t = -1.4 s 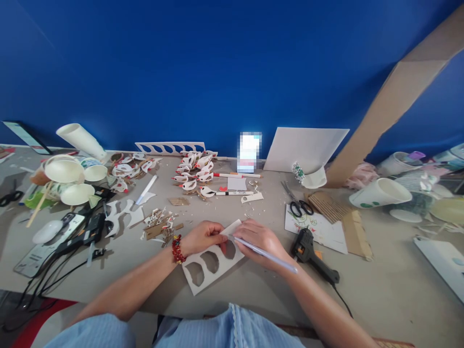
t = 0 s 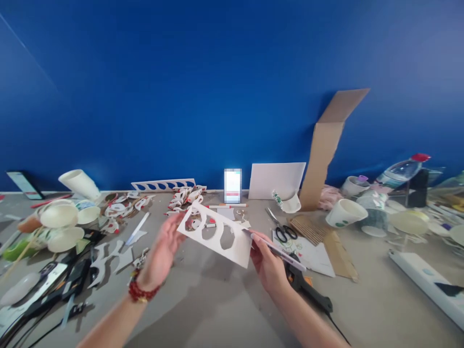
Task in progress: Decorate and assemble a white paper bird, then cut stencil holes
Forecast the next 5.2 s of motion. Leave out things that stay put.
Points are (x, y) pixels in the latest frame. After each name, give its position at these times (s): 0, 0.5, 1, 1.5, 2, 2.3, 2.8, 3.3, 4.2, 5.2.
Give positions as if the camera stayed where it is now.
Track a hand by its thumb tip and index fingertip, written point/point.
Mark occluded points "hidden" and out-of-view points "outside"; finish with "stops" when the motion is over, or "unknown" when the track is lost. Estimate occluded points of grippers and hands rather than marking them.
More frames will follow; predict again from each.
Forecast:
white foam stencil strip with holes: (216, 235) (209, 234) (202, 240) (199, 241) (205, 244) (208, 241) (212, 238) (212, 239) (212, 230) (204, 283)
lavender pen-style craft knife: (277, 250) (272, 254) (268, 258) (266, 259) (277, 261) (268, 262) (268, 266) (269, 266) (268, 266) (271, 257)
left hand: (166, 228)/(181, 214) (222, 249)/(217, 255) (221, 253)/(223, 252) (218, 255)/(219, 255) (220, 261)/(218, 261) (223, 263)/(221, 262) (220, 259)/(222, 258) (222, 260)/(223, 257) (221, 258)/(221, 248) (213, 242)/(217, 252)
right hand: (256, 236)/(250, 233) (250, 243)/(246, 245) (245, 249)/(240, 247) (244, 251)/(238, 249) (249, 243)/(245, 233) (237, 255)/(236, 245) (236, 255)/(237, 246) (236, 255)/(237, 246) (236, 253)/(238, 244) (241, 253)/(240, 244)

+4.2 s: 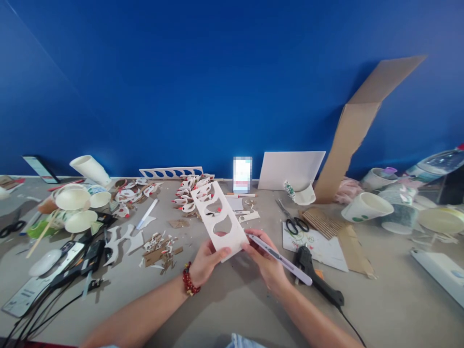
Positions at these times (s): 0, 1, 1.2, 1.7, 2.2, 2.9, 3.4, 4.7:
white foam stencil strip with holes: (220, 219) (213, 271) (211, 287) (218, 278) (217, 278) (217, 277) (216, 278) (216, 283)
lavender pen-style craft knife: (280, 258) (284, 250) (274, 255) (281, 248) (275, 250) (273, 250) (273, 251) (271, 254)
left hand: (230, 248)/(230, 237) (222, 232)/(226, 241) (228, 249)/(234, 255) (234, 249)/(228, 250) (232, 250)/(228, 250) (231, 250)/(228, 250) (232, 250)/(228, 251) (236, 257)/(229, 255)
right hand: (246, 244)/(248, 234) (251, 244)/(250, 234) (242, 256)/(239, 245) (257, 234)/(247, 233) (247, 249)/(243, 247) (247, 250)/(242, 247) (248, 250)/(242, 248) (246, 254)/(241, 254)

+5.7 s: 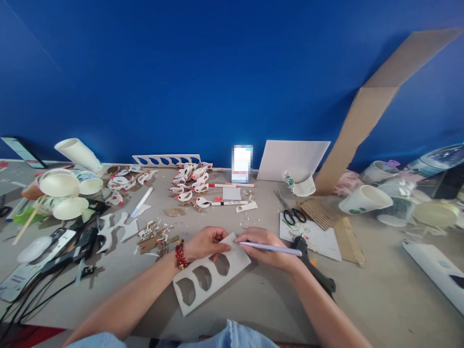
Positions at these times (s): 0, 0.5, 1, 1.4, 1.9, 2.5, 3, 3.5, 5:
lavender pen-style craft knife: (269, 247) (268, 251) (279, 252) (273, 246) (273, 248) (270, 250) (265, 255) (275, 250) (273, 248)
left hand: (234, 247)/(227, 245) (235, 248)/(227, 246) (234, 244)/(228, 243) (233, 241)/(228, 241) (234, 241)/(228, 242) (235, 245)/(228, 244) (236, 246)/(228, 247) (234, 239)/(230, 242) (233, 238)/(229, 240)

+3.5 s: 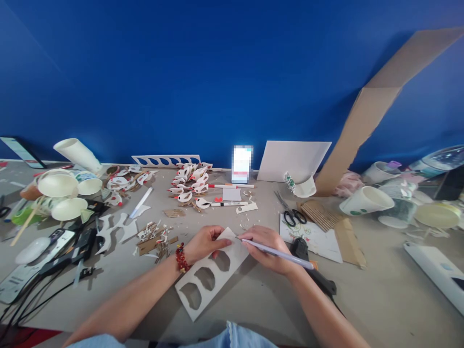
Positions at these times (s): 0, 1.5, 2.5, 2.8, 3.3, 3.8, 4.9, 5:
lavender pen-style craft knife: (276, 252) (273, 250) (266, 252) (270, 255) (273, 251) stops

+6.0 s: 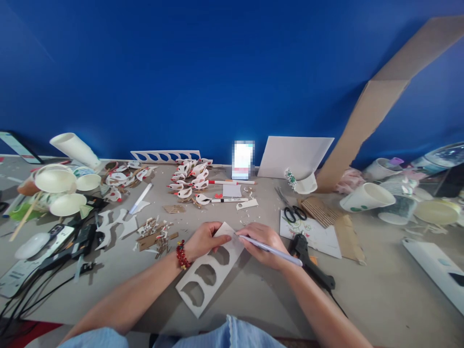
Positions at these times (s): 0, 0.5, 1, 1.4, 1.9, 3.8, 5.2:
white foam stencil strip with holes: (212, 267) (213, 269) (213, 266) (213, 266) (213, 267) (219, 233) (206, 223)
lavender pen-style craft knife: (269, 249) (268, 251) (274, 248) (275, 248) (271, 248) (282, 231) (274, 248)
left hand: (233, 237)/(229, 240) (234, 238)/(227, 242) (232, 234)/(228, 236) (232, 234)/(227, 236) (232, 234)/(228, 237) (235, 252)/(237, 230) (223, 233)/(225, 224)
right hand: (242, 238)/(238, 238) (243, 239)/(239, 240) (245, 237)/(240, 236) (246, 237)/(241, 236) (244, 238)/(238, 237) (259, 219)/(253, 214) (249, 234)/(241, 227)

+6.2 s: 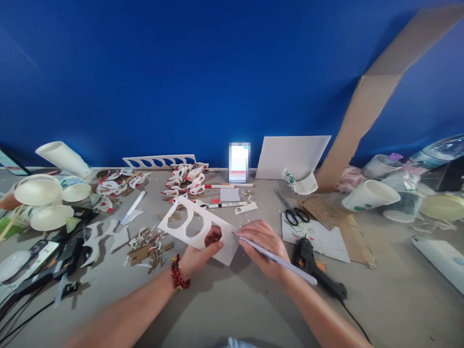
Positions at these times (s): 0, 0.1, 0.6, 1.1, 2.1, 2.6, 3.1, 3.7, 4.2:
lavender pen-style craft knife: (275, 258) (275, 258) (274, 261) (270, 266) (278, 268) (275, 264) (274, 267) (284, 267) (285, 253)
left hand: (224, 243)/(221, 239) (224, 243)/(222, 239) (223, 243)/(223, 239) (228, 240)/(224, 237) (221, 234)/(217, 230) (222, 236)/(221, 233) (224, 236)/(222, 236) stops
right hand: (245, 242)/(235, 238) (245, 242)/(235, 238) (245, 242)/(236, 239) (244, 243)/(237, 238) (248, 243)/(241, 237) (248, 243)/(241, 237) (248, 243)/(240, 238) (252, 242)/(246, 239) (257, 232)/(251, 224)

